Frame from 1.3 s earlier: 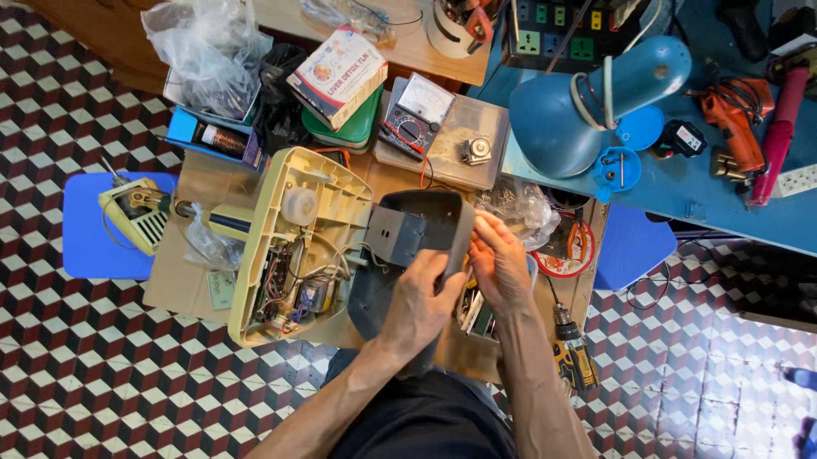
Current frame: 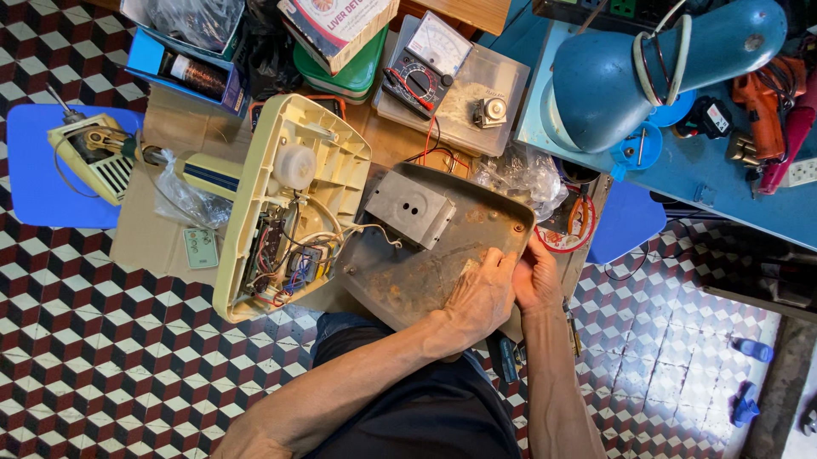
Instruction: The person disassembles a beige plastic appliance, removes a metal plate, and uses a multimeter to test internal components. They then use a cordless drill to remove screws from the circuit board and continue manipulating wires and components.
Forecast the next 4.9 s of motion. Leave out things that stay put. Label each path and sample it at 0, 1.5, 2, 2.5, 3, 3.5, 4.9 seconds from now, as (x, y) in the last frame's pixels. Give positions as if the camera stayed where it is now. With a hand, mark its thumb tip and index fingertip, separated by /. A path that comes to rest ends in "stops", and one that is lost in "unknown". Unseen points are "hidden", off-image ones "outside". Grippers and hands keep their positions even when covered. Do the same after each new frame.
dark grey rusty metal base plate: (434, 252) (382, 226) (401, 218) (406, 221) (372, 224) (372, 233) (328, 228)
left hand: (507, 287)/(510, 266) (411, 209)/(425, 199) (430, 203)/(440, 212) (437, 203)/(442, 219) (393, 207)/(398, 189) (384, 217)/(394, 199) (313, 209)/(314, 191)
right hand: (527, 222)/(516, 210) (444, 156)/(438, 146) (419, 327)/(405, 314) (415, 326)/(407, 319) (454, 310)/(443, 287) (447, 305)/(437, 290) (396, 236)/(415, 197)

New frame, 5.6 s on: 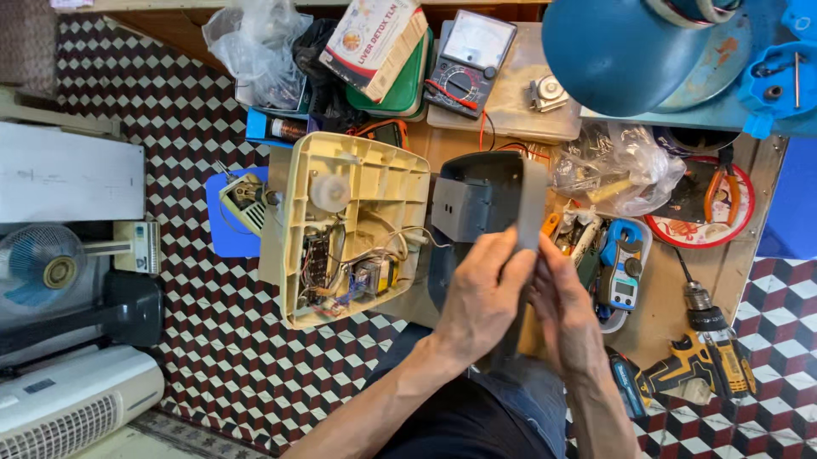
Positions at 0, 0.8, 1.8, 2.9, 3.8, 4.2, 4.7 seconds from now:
dark grey rusty metal base plate: (492, 242) (523, 245) (516, 232) stops
left hand: (524, 255)/(527, 229) (372, 348)/(380, 350) (375, 287)/(372, 271) (370, 304)/(383, 288) (378, 298)/(383, 288) (357, 303)/(355, 289) (343, 299)/(352, 292)
right hand: (565, 262)/(535, 232) (573, 275)/(577, 254) (541, 272)/(531, 257) (400, 309)/(387, 288) (411, 292)/(403, 282) (415, 299)/(408, 289) (407, 299)/(396, 291)

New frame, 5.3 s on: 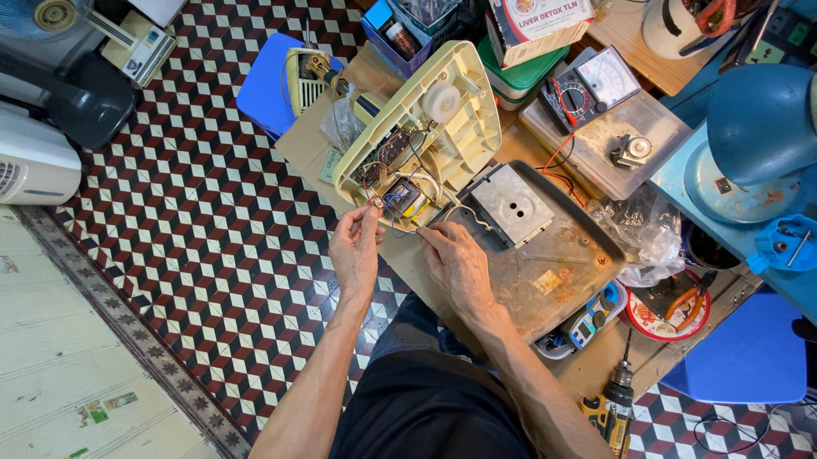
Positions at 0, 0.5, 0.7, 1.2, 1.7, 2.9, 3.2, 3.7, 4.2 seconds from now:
left hand: (373, 209)/(378, 209) (380, 224)/(400, 220) (386, 232)/(405, 226) (390, 248)/(392, 234) (418, 274)/(422, 264) (510, 341)/(501, 287) (439, 291)/(435, 267) (347, 250)/(363, 242) (332, 189)/(320, 165)
right hand: (424, 242)/(420, 231) (421, 255)/(429, 221) (455, 285)/(465, 249) (573, 305)/(590, 303) (562, 305)/(563, 303) (536, 270)/(558, 273) (561, 292)/(572, 288) (554, 311)/(559, 307) (557, 312)/(565, 299)

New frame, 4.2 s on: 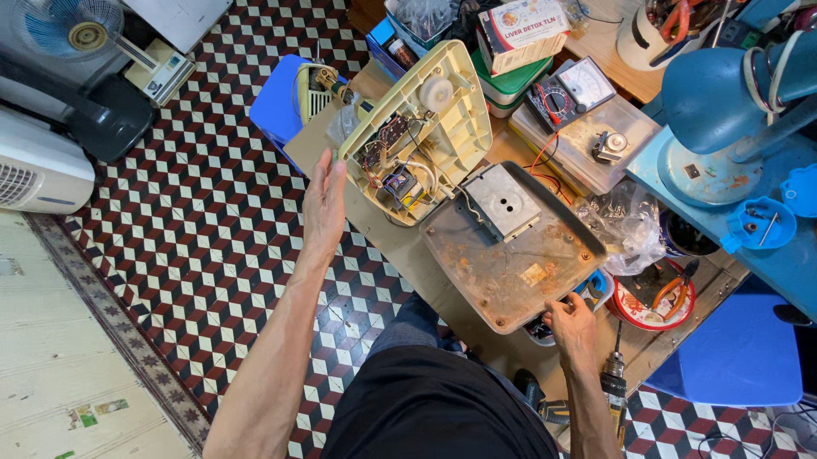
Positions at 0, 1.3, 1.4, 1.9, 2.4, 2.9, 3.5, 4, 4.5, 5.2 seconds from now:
dark grey rusty metal base plate: (513, 247) (465, 239) (465, 239) (465, 239) (465, 239) (500, 250) stops
black analog multimeter: (571, 94) (571, 94) (571, 94) (571, 94) (571, 94) (571, 94) (580, 92) (584, 75) (543, 56) outside
red test probe with lead: hidden hidden hidden hidden hidden hidden hidden hidden (591, 132) (582, 171)
left hand: (338, 160)/(328, 146) (340, 142)/(339, 128) (340, 142)/(340, 128) (341, 144)/(343, 131) (342, 154)/(345, 137) (405, 200)/(419, 191) (591, 107)/(586, 51) (613, 93)/(580, 36) outside/(590, 21) outside
right hand: (546, 292)/(554, 283) (376, 169)/(396, 159) (370, 160)/(389, 151) (380, 154)/(394, 155) (398, 218)/(400, 203) (521, 321)/(518, 313) (544, 312)/(557, 305) (548, 297)/(558, 292) (539, 157)/(596, 127) (583, 183)/(572, 179)

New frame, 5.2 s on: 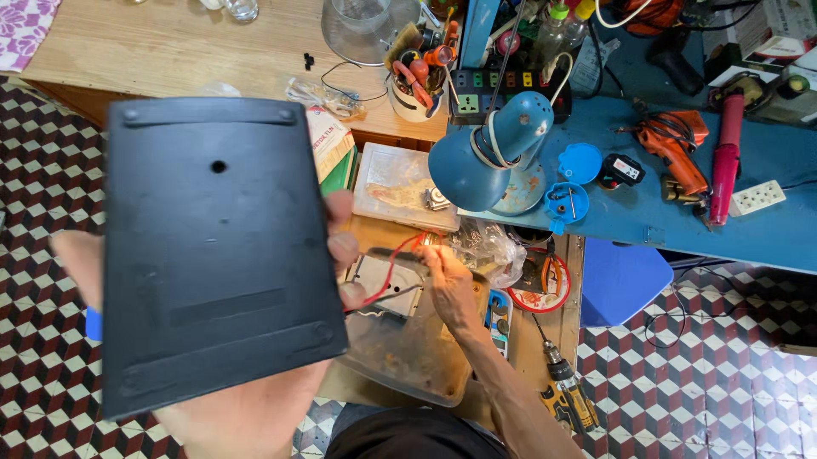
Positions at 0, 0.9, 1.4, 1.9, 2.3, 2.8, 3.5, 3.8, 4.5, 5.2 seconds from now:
black analog multimeter: (220, 255) (307, 177) (385, 181) stops
metal timer switch with black knob: (437, 199) (437, 199) (437, 199) (432, 233) (427, 266) (430, 306) (430, 318) (424, 323) (423, 328) (410, 267)
red test probe with lead: (423, 242) (546, 422) (447, 385) (446, 348) (431, 340) stops
black test probe with lead: hidden (538, 420) (451, 394) hidden hidden hidden hidden hidden hidden hidden
left hand: (66, 248)/(282, 166) (264, 184)/(327, 183) (393, 162)/(349, 141) (451, 205)/(451, 174) (406, 256)/(423, 261) (425, 330)/(414, 289) (391, 296)/(429, 292) (394, 302)/(436, 308) (400, 297)/(430, 324) (405, 266)/(399, 235)
right hand: (429, 251)/(420, 250) (522, 418)/(521, 409) (437, 398)/(440, 379) (438, 347)/(453, 312) (446, 303)/(459, 268) (445, 303)/(447, 306) (419, 340)/(439, 306) (401, 335)/(431, 305) (405, 347)/(422, 310) (431, 299)/(451, 259)

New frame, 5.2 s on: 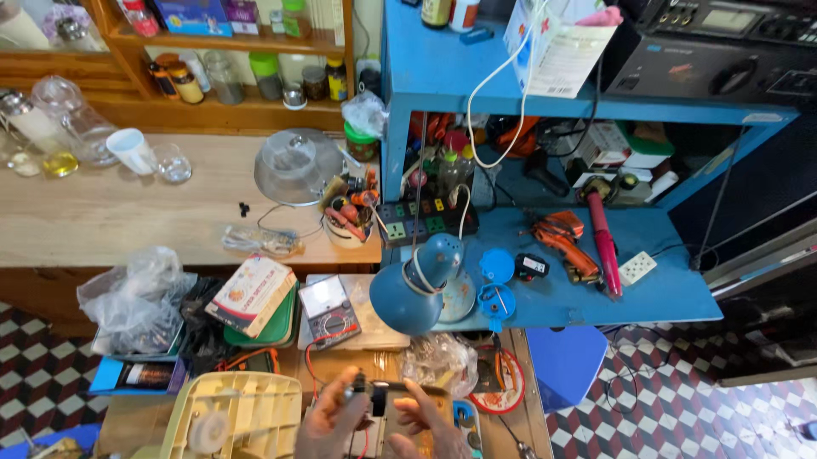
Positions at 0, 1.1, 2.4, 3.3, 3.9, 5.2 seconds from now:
black test probe with lead: hidden hidden (413, 454) (381, 450) outside outside
left hand: (365, 397)/(355, 365) (343, 216)/(325, 199) outside outside/(351, 440) outside outside
right hand: (397, 427)/(408, 379) outside outside outside outside outside

